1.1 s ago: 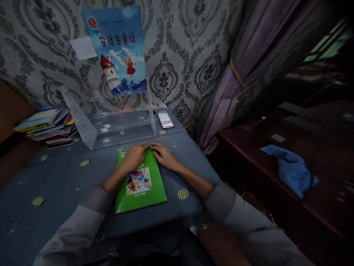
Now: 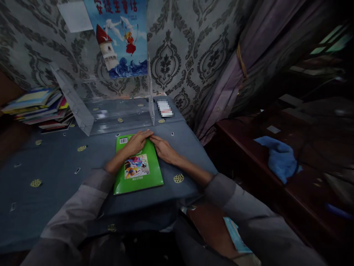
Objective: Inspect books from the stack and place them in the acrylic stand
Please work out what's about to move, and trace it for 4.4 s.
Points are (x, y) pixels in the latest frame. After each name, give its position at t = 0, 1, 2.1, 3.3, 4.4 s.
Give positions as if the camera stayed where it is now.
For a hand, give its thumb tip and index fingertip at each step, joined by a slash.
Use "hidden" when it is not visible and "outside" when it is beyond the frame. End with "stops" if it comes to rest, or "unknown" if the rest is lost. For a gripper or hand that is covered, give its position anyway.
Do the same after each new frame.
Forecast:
green Journey to the West book: (137, 163) (136, 161) (134, 150) (131, 153) (132, 153)
left hand: (144, 140)/(154, 133) (148, 158)/(159, 152) (151, 157)/(159, 152) (147, 189)/(153, 172) (110, 191)/(112, 175)
right hand: (154, 145)/(143, 138) (160, 167)/(148, 158) (153, 173)/(149, 157) (156, 189)/(146, 184) (117, 150)/(111, 149)

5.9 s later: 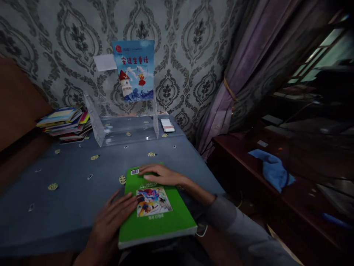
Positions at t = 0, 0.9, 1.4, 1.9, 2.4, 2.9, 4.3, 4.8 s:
green Journey to the West book: (152, 201) (141, 144) (146, 163) (146, 165) (146, 165) (146, 165) (145, 166) (145, 162)
left hand: (127, 220)/(138, 204) (120, 133)/(128, 133) (129, 152)/(129, 150) (130, 150)/(132, 145) (134, 148)/(137, 144) (146, 146)/(149, 142) (152, 146)/(159, 143) (155, 156)/(162, 152)
right hand: (143, 178)/(136, 176) (155, 150)/(153, 145) (157, 158)/(155, 152) (152, 154)/(151, 148) (153, 153)/(151, 147) (153, 153)/(151, 147) (159, 151)/(153, 145) (162, 162)/(155, 155)

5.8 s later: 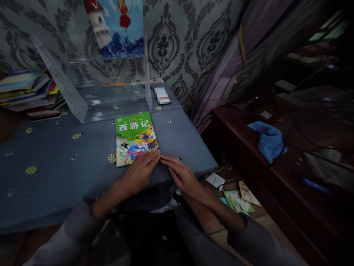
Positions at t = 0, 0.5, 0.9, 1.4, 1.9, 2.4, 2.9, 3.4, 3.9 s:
green Journey to the West book: (137, 138) (135, 138) (134, 138) (135, 138) (137, 139) (138, 142) (137, 148) (126, 146) (124, 148)
left hand: (149, 166)/(163, 155) (140, 177)/(155, 160) (129, 178)/(133, 161) (123, 180)/(131, 170) (120, 180)/(130, 163) (122, 173)/(126, 163) (124, 159)/(117, 154) (129, 146)/(124, 142) (149, 157)/(149, 149)
right hand: (169, 168)/(157, 160) (168, 167)/(157, 165) (160, 168)/(152, 163) (119, 176)/(112, 163) (122, 132)/(116, 129) (138, 124)/(136, 118) (158, 122)/(153, 123) (152, 131)/(148, 134) (154, 142)/(149, 145)

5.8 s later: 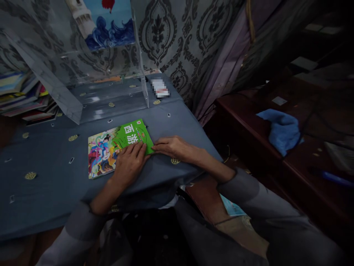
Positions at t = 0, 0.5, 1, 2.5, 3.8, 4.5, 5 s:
green Journey to the West book: (119, 149) (120, 145) (120, 146) (122, 144) (127, 146) stops
left hand: (148, 153)/(147, 145) (123, 164)/(120, 149) (125, 178)/(123, 164) (127, 163)/(129, 156) (115, 137)/(114, 129) (122, 128)/(121, 120) (136, 126)/(138, 117)
right hand: (154, 152)/(150, 153) (155, 151)/(151, 152) (151, 124)/(147, 126) (135, 173)/(133, 148) (136, 128)/(133, 120) (136, 128)/(135, 118) (142, 125)/(136, 114)

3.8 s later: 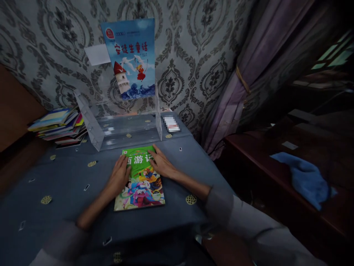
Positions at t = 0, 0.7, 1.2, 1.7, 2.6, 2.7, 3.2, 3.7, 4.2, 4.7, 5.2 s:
left hand: (129, 166)/(129, 158) (136, 158)/(135, 150) (149, 157)/(152, 148) (151, 154)/(154, 146) (148, 153)/(154, 147) (149, 153)/(154, 147) (150, 155)/(155, 149) (151, 158)/(156, 152) (151, 162)/(157, 155) (152, 165)/(158, 158) (154, 168)/(159, 161)
right hand: (150, 160)/(147, 151) (149, 159)/(148, 149) (155, 157)/(150, 145) (154, 155)/(149, 143) (154, 159)/(148, 149) (154, 159)/(147, 149) (154, 161)/(148, 152) (155, 166)/(148, 157) (156, 171)/(149, 160) (157, 176)/(150, 163) (157, 179)/(150, 167)

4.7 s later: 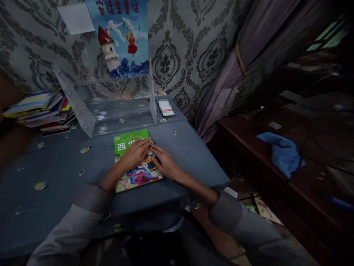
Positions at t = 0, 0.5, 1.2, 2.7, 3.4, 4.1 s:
green Journey to the West book: (137, 160) (137, 159) (136, 159) (134, 152) (132, 153) (130, 156)
left hand: (147, 149)/(153, 142) (149, 151)/(154, 144) (151, 161)/(158, 154) (151, 166)/(158, 157) (152, 182)/(157, 168) (128, 195)/(127, 178)
right hand: (152, 158)/(145, 147) (152, 161)/(146, 150) (153, 184)/(150, 160) (155, 182)/(150, 164) (161, 188)/(152, 175) (157, 187)/(148, 176)

